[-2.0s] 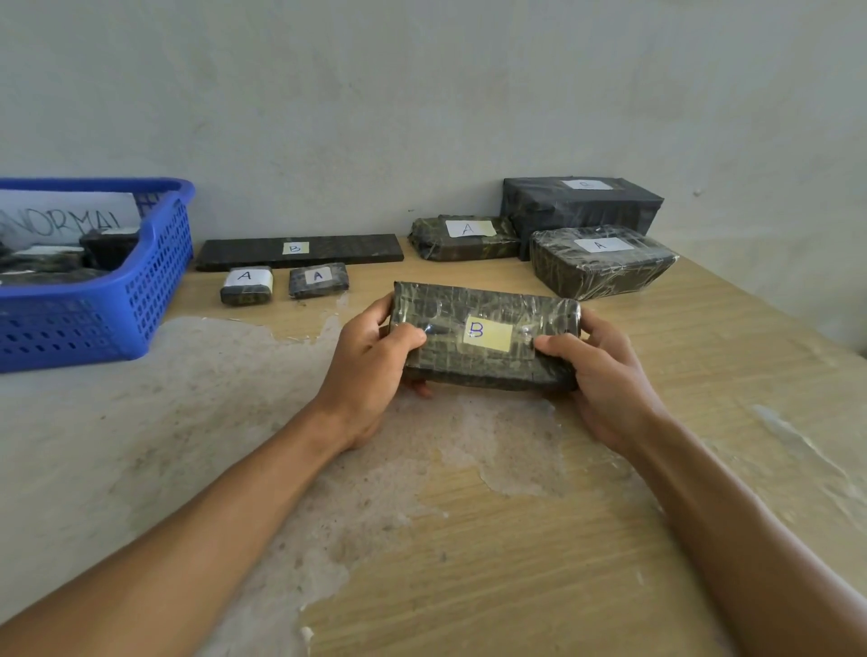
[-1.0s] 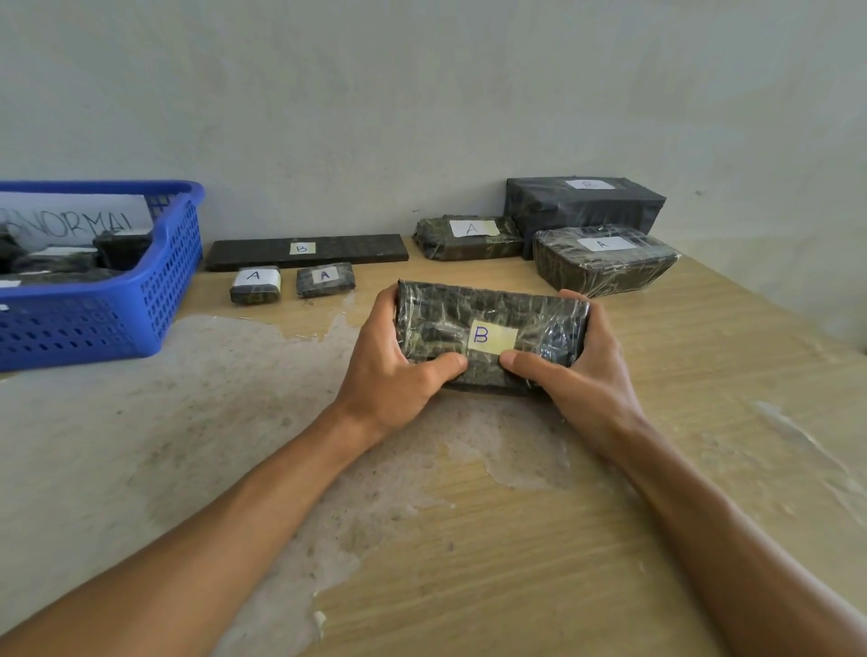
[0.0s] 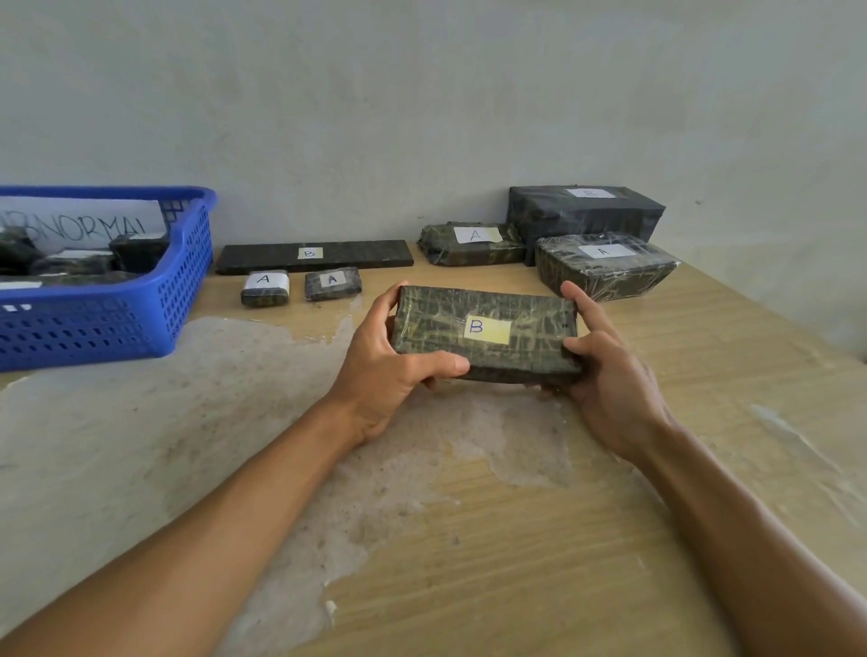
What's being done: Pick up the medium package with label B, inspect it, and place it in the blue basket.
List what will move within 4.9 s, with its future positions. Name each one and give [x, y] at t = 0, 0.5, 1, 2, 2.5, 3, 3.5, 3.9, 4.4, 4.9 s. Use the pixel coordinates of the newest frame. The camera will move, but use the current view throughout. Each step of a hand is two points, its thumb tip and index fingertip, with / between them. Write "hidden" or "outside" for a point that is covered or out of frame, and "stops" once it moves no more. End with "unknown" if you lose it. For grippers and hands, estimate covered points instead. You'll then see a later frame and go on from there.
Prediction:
medium wrapped package with yellow B label: [488, 333] [489, 333] [488, 334] [497, 329] [498, 323] [509, 330] [496, 351] [498, 352] [500, 356] [492, 358]
left hand: [469, 370]/[428, 288] [466, 362]/[444, 312] [460, 342]/[437, 321] [467, 322]/[447, 330] [451, 307]/[446, 321] [435, 285]/[453, 334] [467, 325]/[435, 299] [469, 339]/[437, 300] [473, 339]/[442, 301] [420, 329]/[427, 303]
right hand: [564, 342]/[560, 287] [527, 393]/[556, 295] [530, 358]/[549, 301] [550, 316]/[535, 336] [576, 307]/[540, 327] [592, 292]/[563, 318] [531, 325]/[556, 282] [521, 333]/[559, 298] [518, 336]/[559, 297] [559, 328]/[547, 307]

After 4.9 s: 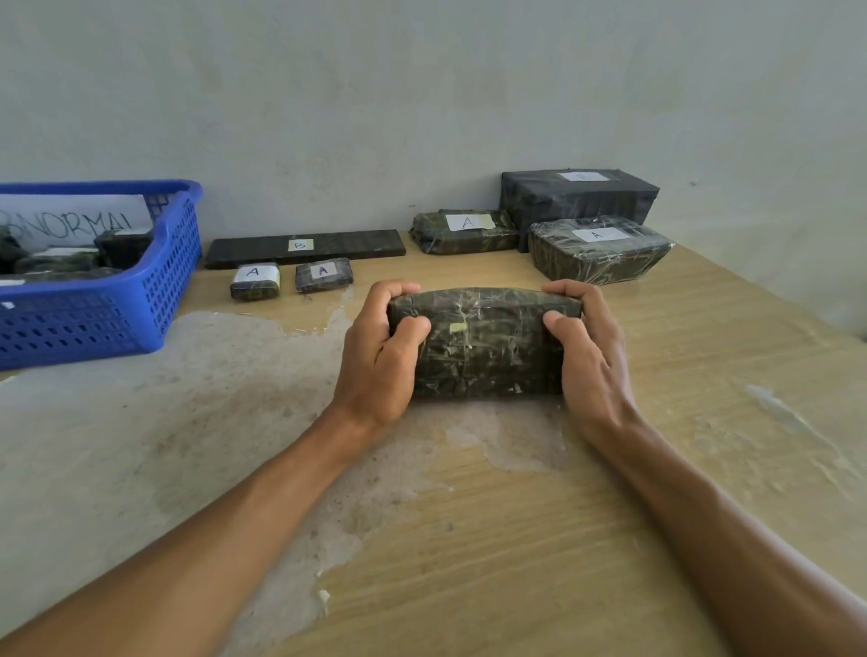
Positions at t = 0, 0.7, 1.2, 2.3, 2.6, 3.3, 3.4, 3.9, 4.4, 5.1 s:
medium wrapped package with yellow B label: [485, 344] [490, 330] [485, 324] [477, 324] [486, 323] [495, 320] [501, 321] [511, 310] [493, 317] [367, 314]
left hand: [411, 318]/[418, 291] [446, 339]/[409, 282] [452, 342]/[412, 277] [468, 342]/[398, 269] [456, 365]/[408, 278] [462, 326]/[414, 291] [463, 323]/[423, 293] [441, 310]/[438, 324] [439, 307]/[424, 338] [330, 347]/[324, 307]
right hand: [551, 312]/[539, 291] [556, 315]/[546, 280] [526, 351]/[546, 284] [535, 348]/[542, 279] [539, 340]/[541, 288] [516, 319]/[556, 268] [526, 319]/[548, 287] [541, 302]/[536, 302] [557, 302]/[544, 324] [401, 379]/[424, 256]

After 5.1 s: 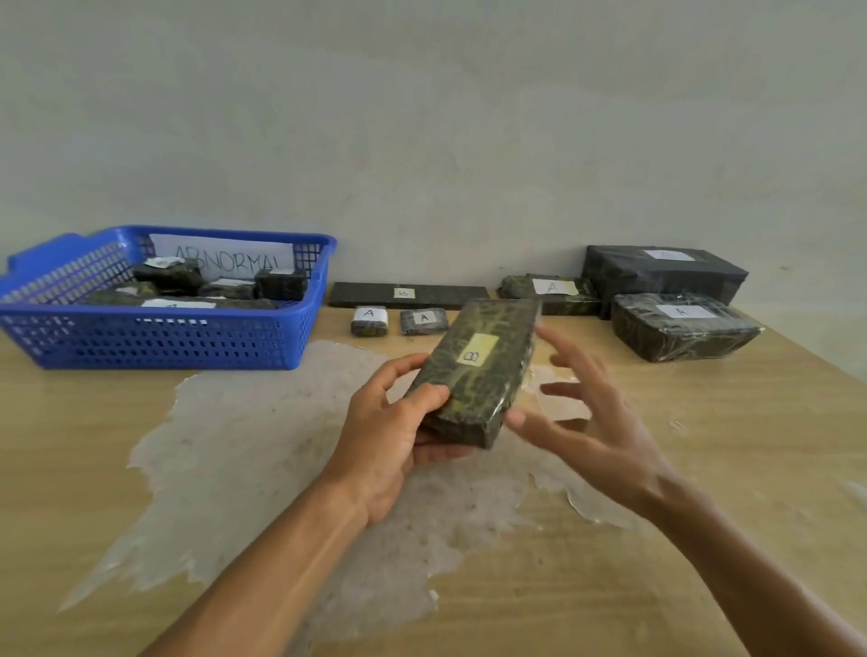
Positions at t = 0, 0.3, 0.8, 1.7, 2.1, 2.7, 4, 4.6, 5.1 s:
medium wrapped package with yellow B label: [480, 363] [457, 372] [472, 386] [446, 440] [468, 379] [460, 393] [453, 409] [366, 381] [260, 242]
left hand: [447, 386]/[444, 353] [428, 381]/[440, 359] [451, 427]/[452, 384] [370, 393]/[395, 384] [432, 400]/[395, 335] [441, 444]/[428, 365] [375, 370]/[363, 360] [274, 363]/[261, 360] [100, 399]/[95, 394]
right hand: [518, 420]/[535, 321] [453, 420]/[460, 351] [488, 417]/[487, 369] [512, 402]/[494, 371] [521, 384]/[503, 375] [484, 417]/[477, 392] [524, 423]/[500, 403] [351, 465]/[379, 339] [235, 300]/[261, 245]

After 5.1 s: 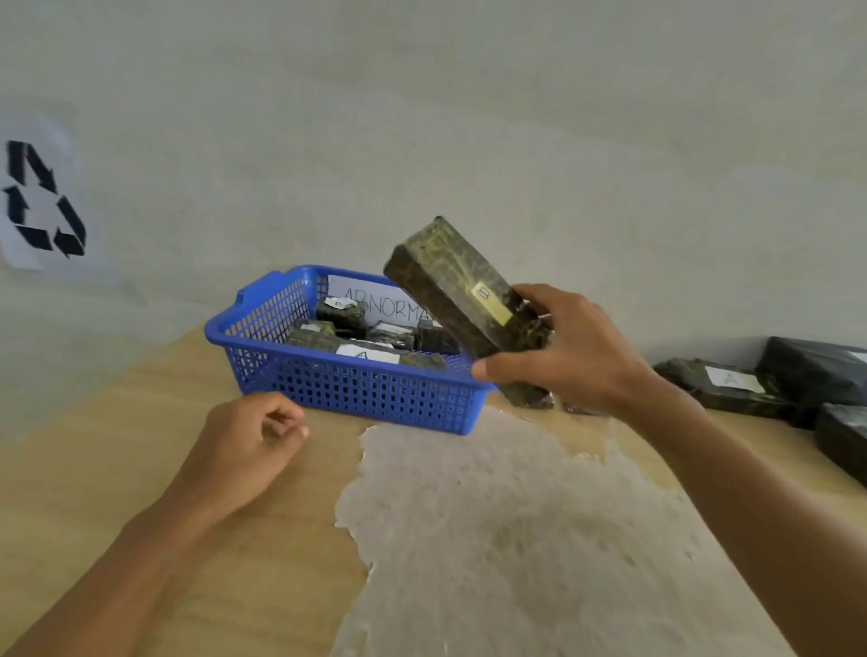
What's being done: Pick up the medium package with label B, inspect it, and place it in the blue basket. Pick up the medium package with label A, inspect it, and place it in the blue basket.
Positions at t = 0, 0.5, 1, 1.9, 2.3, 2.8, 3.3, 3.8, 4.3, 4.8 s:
medium wrapped package with yellow B label: [474, 306] [411, 322] stops
medium wrapped package with white A label: [725, 387] [725, 387] [725, 387] [725, 387] [725, 387] [725, 387] [725, 387] [732, 386] [720, 386] [804, 486]
left hand: [303, 437]/[302, 432] [290, 431]/[292, 431] [290, 434]/[292, 421] [293, 431]/[294, 411] [292, 429]/[293, 409] [372, 439]/[374, 447] [692, 479]/[689, 457] [724, 413]/[718, 367] [734, 412]/[713, 361] [809, 519]/[809, 444]
right hand: [475, 371]/[495, 316] [425, 345]/[436, 321] [418, 359]/[430, 333] [422, 356]/[431, 309] [429, 358]/[430, 297] [532, 367]/[528, 307] [783, 514]/[776, 473] [813, 519]/[805, 494] [822, 516]/[806, 496] outside/[853, 472]

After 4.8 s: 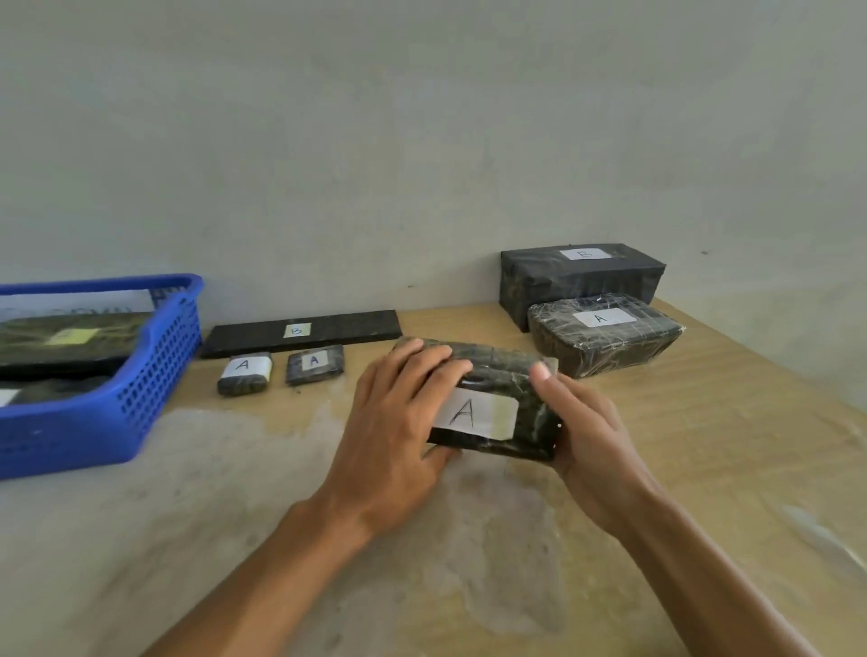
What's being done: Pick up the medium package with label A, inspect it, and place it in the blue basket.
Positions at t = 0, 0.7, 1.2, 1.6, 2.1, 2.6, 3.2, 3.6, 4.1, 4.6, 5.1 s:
medium wrapped package with white A label: [478, 401] [442, 457] [440, 474] [435, 475] [434, 476] [437, 477] [432, 447] [428, 450] [433, 438] stops
left hand: [468, 436]/[461, 362] [383, 437]/[387, 422] [386, 439]/[386, 435] [352, 426]/[369, 458] [381, 458]/[380, 446] [393, 466]/[389, 443] [347, 441]/[372, 435] [343, 443]/[364, 438] [372, 477]/[364, 417] [381, 454]/[347, 400] [386, 454]/[367, 420]
right hand: [532, 373]/[501, 377] [474, 416]/[464, 411] [459, 422]/[464, 431] [480, 409]/[462, 441] [465, 414]/[464, 440] [449, 449]/[460, 442] [481, 436]/[463, 419] [477, 429]/[459, 437] [468, 424]/[465, 385] [453, 447]/[466, 407] [457, 448]/[467, 415]

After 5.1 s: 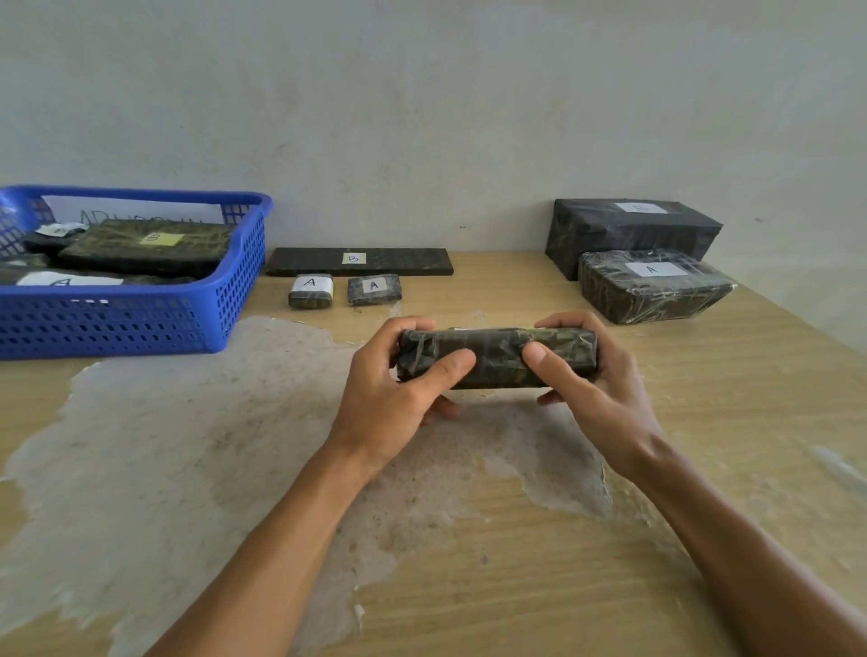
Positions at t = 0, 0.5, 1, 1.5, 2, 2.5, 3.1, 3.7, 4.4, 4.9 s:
medium wrapped package with white A label: [497, 358] [504, 372] [498, 370] [498, 405] [500, 402] [498, 375] [487, 344] [491, 344] [524, 315] [480, 350]
left hand: [466, 353]/[444, 328] [458, 334]/[439, 378] [454, 339]/[435, 362] [475, 355]/[462, 346] [482, 368]/[454, 338] [456, 352]/[435, 328] [460, 362]/[416, 302] [477, 379]/[428, 314] [500, 347]/[467, 258] [474, 363]/[487, 328]
right hand: [533, 352]/[535, 331] [556, 329]/[555, 369] [553, 329]/[523, 338] [499, 369]/[524, 349] [526, 346]/[524, 351] [567, 327]/[541, 322] [526, 368]/[529, 327] [510, 388]/[531, 326] [560, 341]/[581, 291] [520, 366]/[505, 316]

